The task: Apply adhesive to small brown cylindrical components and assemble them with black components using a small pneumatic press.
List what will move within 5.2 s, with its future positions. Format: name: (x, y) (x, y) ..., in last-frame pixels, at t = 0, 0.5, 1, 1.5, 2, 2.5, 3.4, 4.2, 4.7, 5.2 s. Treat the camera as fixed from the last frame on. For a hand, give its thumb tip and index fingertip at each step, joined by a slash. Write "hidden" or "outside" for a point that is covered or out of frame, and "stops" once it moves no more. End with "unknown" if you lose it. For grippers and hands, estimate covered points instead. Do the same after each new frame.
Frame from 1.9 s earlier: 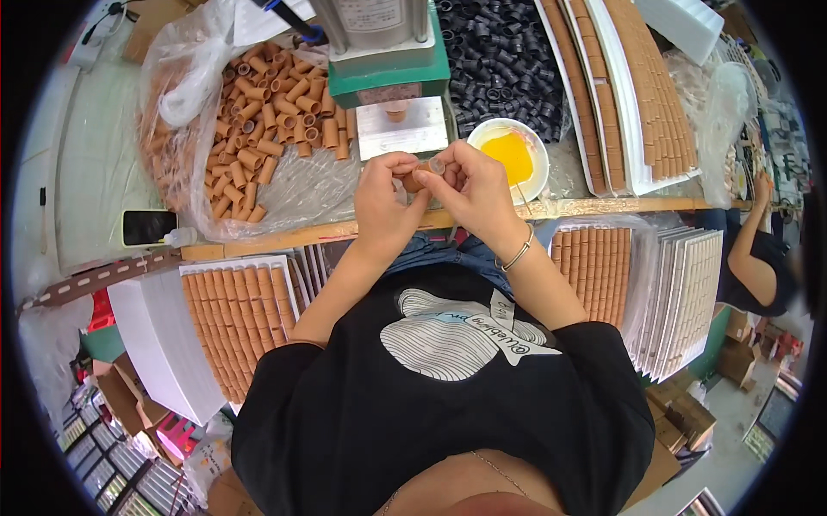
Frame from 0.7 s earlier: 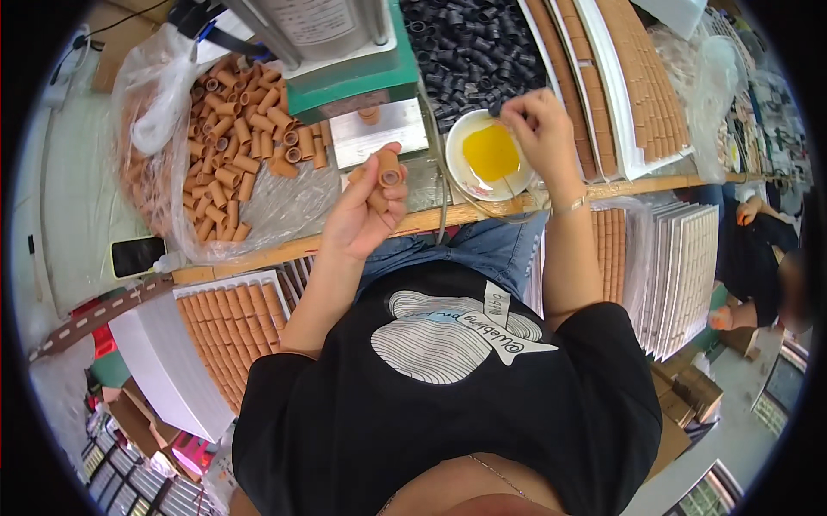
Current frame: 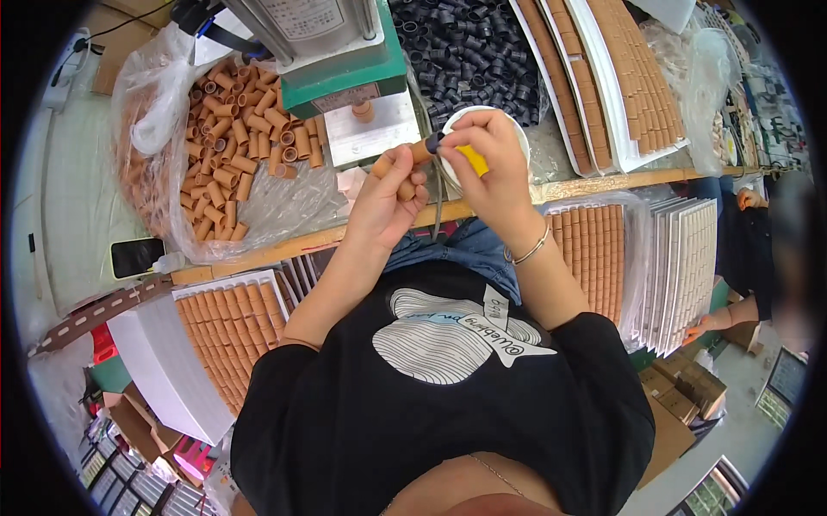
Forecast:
brown cylindrical assembly: (406, 190) (381, 187) (368, 183) (354, 178) (340, 173) (344, 119) (380, 191) hidden hidden hidden
brown tube: (416, 152) (389, 147) (384, 165) (380, 150) (377, 155) (384, 112) (366, 113) stops
brown cylindrical assembly: (363, 111) (363, 111) (363, 111) (363, 111) (363, 111) (363, 111) (402, 194) hidden hidden hidden
black plastic insert: (434, 142) (402, 150) (402, 180) (403, 158) (399, 152) hidden hidden hidden hidden hidden
brown cap: hidden hidden outside outside (407, 148) (386, 105) hidden hidden hidden hidden
left hand: (400, 148)/(412, 149) (372, 152)/(386, 146) (369, 174)/(377, 165) (367, 160)/(374, 153) (367, 156)/(364, 151) (370, 126)/(353, 110) (422, 208)/(395, 162) (384, 223)/(394, 199) (291, 190)/(271, 177) (284, 183)/(269, 183)
right hand: (446, 150)/(451, 143) outside outside outside (410, 163)/(416, 135) (388, 125)/(397, 103) (408, 184)/(409, 170) (481, 139)/(486, 135) (525, 121)/(524, 113) (525, 129)/(529, 126)

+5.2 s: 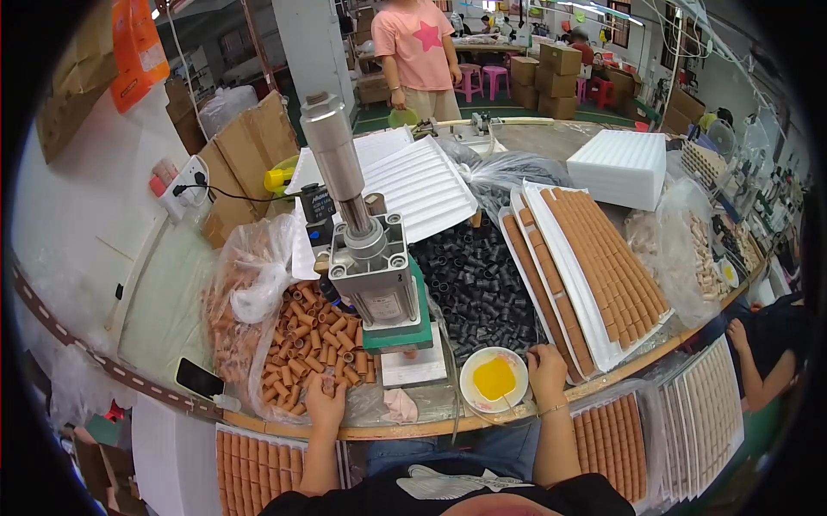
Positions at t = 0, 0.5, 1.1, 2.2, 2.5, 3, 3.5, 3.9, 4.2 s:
brown cylindrical assembly: hidden hidden hidden hidden hidden hidden (322, 408) (427, 427) (434, 420)
brown cylindrical assembly: hidden hidden hidden hidden hidden hidden (344, 409) (444, 419) (450, 413)
brown tube: hidden hidden hidden hidden hidden hidden (342, 394) (441, 398) (449, 392)
black plastic insert: hidden hidden hidden hidden hidden (558, 352) (556, 358) (537, 367) (504, 382)
left hand: (342, 386)/(330, 382) (335, 390)/(323, 380) (343, 395)/(333, 386) (346, 387)/(338, 379) (346, 389)/(337, 383) (338, 378)/(326, 372) (341, 396)/(340, 387) (420, 391)/(435, 393) (432, 385)/(446, 389)
right hand: (530, 356)/(533, 352) (536, 363)/(540, 364) (543, 372)/(545, 360) (546, 360)/(549, 360) (548, 363)/(548, 361) (552, 354)/(553, 354) (552, 359)/(555, 358) (543, 370)/(542, 368) (510, 386)/(511, 379)

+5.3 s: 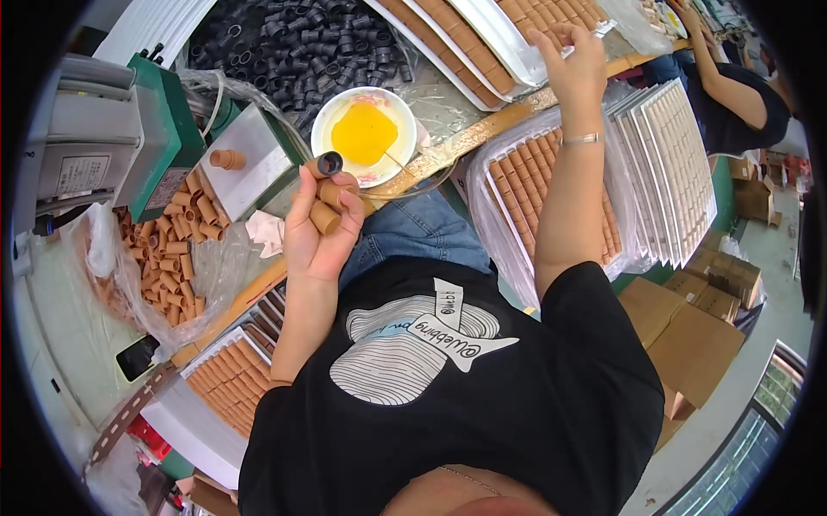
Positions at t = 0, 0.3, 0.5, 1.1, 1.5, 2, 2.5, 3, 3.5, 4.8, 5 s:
brown cylindrical assembly: (323, 217) (304, 223) (252, 227) (216, 216) (199, 211) (253, 291) (291, 386) (313, 433) (319, 444) hidden hidden
brown tube: (234, 160) (234, 160) (234, 160) (234, 160) (207, 193) (258, 273) (296, 378) hidden hidden hidden hidden
brown cylindrical assembly: (337, 195) (311, 198) (261, 207) (209, 202) (186, 200) (238, 274) (283, 375) (299, 426) (328, 440) hidden hidden
brown cap: (220, 159) (220, 159) (220, 159) (220, 159) (193, 190) hidden hidden hidden hidden hidden hidden
brown tube: (317, 168) (300, 175) (275, 187) (275, 170) (249, 140) (235, 160) stops
black plastic insert: (329, 163) (326, 170) (304, 177) hidden hidden hidden hidden hidden hidden hidden hidden
brown cap: (557, 39) (555, 38) (529, 19) (269, 160) (236, 135) (231, 142) (226, 149) (221, 158) stops
left hand: (298, 173)/(315, 169) (283, 183)/(292, 166) (267, 194)/(260, 177) (255, 184)/(219, 177) (222, 191)/(195, 185) (279, 275)/(236, 260) (311, 376)/(278, 368) (308, 421)/(293, 423) (322, 432)/(310, 452) (193, 301)/(178, 291) (159, 199)/(144, 189)
right hand: (538, 30)/(558, 26) (529, 35)/(552, 33) (527, 36)/(545, 30) (285, 180)/(273, 163) (257, 155)/(249, 126) (266, 263)/(258, 246) (303, 364)/(285, 365) (301, 377)/(284, 369) (298, 366)/(294, 358) (347, 163)/(348, 156) (364, 69)/(368, 62)

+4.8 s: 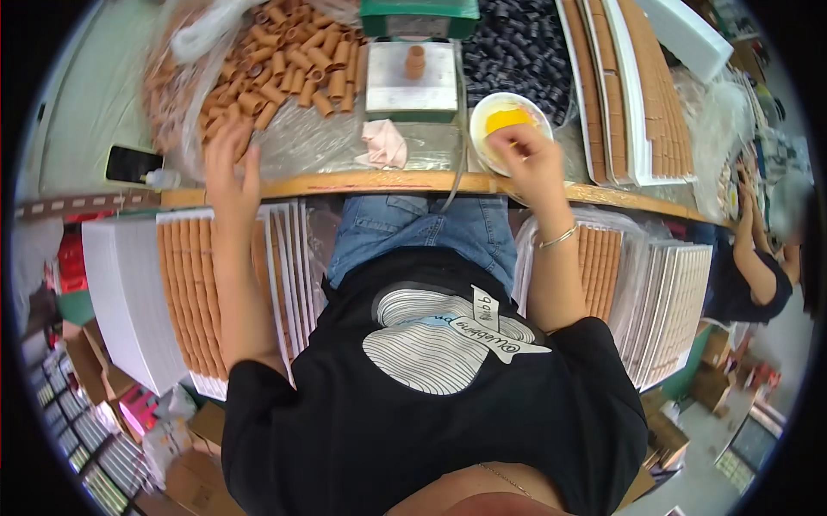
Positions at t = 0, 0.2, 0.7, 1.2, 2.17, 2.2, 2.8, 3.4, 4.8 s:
brown tube: (415, 67) (415, 67) (415, 67) (415, 67) (415, 67) (415, 67) (415, 67) (395, 62) (272, 115)
brown cap: (416, 54) (416, 54) (416, 54) (416, 54) (416, 54) (416, 54) (416, 54) (396, 53) hidden
brown tube: hidden hidden (297, 69) (398, 123) (443, 138) (445, 138) (412, 136) (422, 67) (415, 66)
black plastic insert: hidden hidden (534, 76) (511, 130) (450, 135) (453, 136) (440, 142) hidden hidden
brown cap: hidden hidden hidden hidden (658, 144) (657, 142) (461, 133) (428, 55) (418, 51)
left hand: (252, 145)/(247, 124) (294, 40)/(289, 21) (301, 79)/(297, 64) (397, 133)/(397, 115) (438, 152)/(442, 129) (437, 153)/(440, 130) (403, 153)/(413, 126) (395, 75)/(384, 52) (298, 110)/(282, 112)
right hand: (493, 142)/(494, 138) (536, 91)/(540, 89) (530, 80)/(533, 78) (515, 141)/(519, 137) (645, 136)/(656, 141) (641, 133)/(653, 139) (454, 158)/(448, 129) (419, 76)/(429, 60) (509, 81)/(517, 86)

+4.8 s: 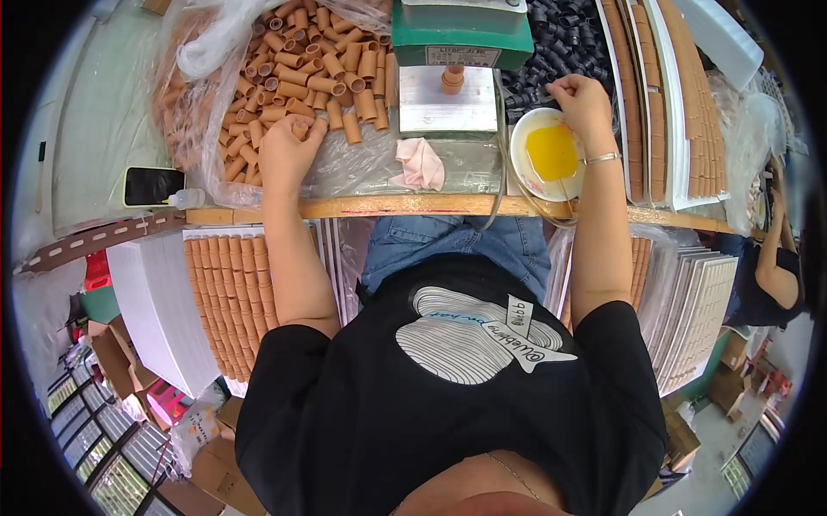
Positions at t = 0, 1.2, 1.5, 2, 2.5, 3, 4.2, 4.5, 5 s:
brown tube: (298, 129) (479, 170) (440, 157) (444, 153) (420, 85) (388, 152) (439, 197) (370, 161) (311, 146)
brown tube: (451, 84) (451, 84) (451, 84) (451, 84) (447, 79) (423, 149) (462, 202) (389, 144) (319, 133)
brown tube: hidden (511, 163) (471, 149) (481, 146) (485, 110) (448, 84) stops
black plastic insert: (552, 88) (528, 160) (478, 140) (506, 148) hidden hidden hidden hidden hidden
brown cap: hidden hidden (700, 145) (532, 155) (503, 101) (451, 72) stops
left hand: (325, 123)/(308, 124) (507, 178)/(510, 151) (473, 163)/(473, 139) (471, 154)/(476, 128) (441, 99)/(434, 76) (423, 155)/(430, 136) (490, 238)/(464, 199) (398, 152)/(396, 124) (312, 138)/(317, 123)
right hand: (547, 90)/(556, 94) (551, 173)/(560, 166) (686, 129)/(697, 137) (526, 169)/(536, 142) (484, 119)/(491, 106) (463, 141)/(480, 99) (465, 191)/(492, 191) (528, 110)/(536, 116) (537, 82)/(544, 69)

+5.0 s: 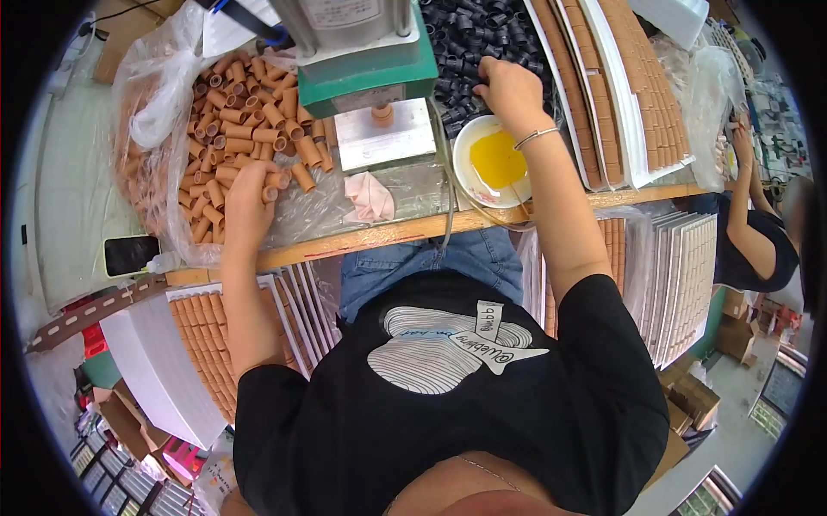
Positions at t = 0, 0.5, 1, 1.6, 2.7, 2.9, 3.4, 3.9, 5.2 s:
brown tube: (269, 195) (348, 217) (415, 204) (406, 197) (398, 213) (380, 196) (322, 130) (351, 218) (239, 420)
brown tube: (274, 181) (367, 204) (434, 190) (428, 182) (414, 204) (395, 179) (331, 113) (369, 207) (247, 424)
brown tube: (382, 116) (382, 116) (382, 116) (382, 116) (382, 116) (382, 116) (350, 111) (378, 190) (256, 423)
brown tube: hidden (394, 198) (459, 191) (451, 184) (421, 175) (416, 173) (389, 107) (382, 116) (382, 116)
black plastic insert: hidden (535, 148) (502, 168) (456, 169) hidden hidden hidden hidden hidden
brown cap: hidden hidden hidden hidden (432, 192) (434, 179) (390, 94) (379, 103) (379, 103)
left hand: (270, 185)/(272, 171) (391, 212)/(376, 191) (451, 206)/(439, 182) (443, 199)/(434, 174) (407, 205)/(413, 186) (401, 184)/(400, 166) (353, 121)/(332, 96) (383, 210)/(363, 190) (239, 430)/(230, 427)
right hand: (481, 89)/(486, 75) (538, 150)/(539, 140) (512, 176)/(516, 170) (630, 99)/(639, 101) (442, 201)/(434, 180) (440, 189)/(438, 173) (387, 129)/(394, 94) (388, 195)/(394, 176) (380, 263)/(383, 256)

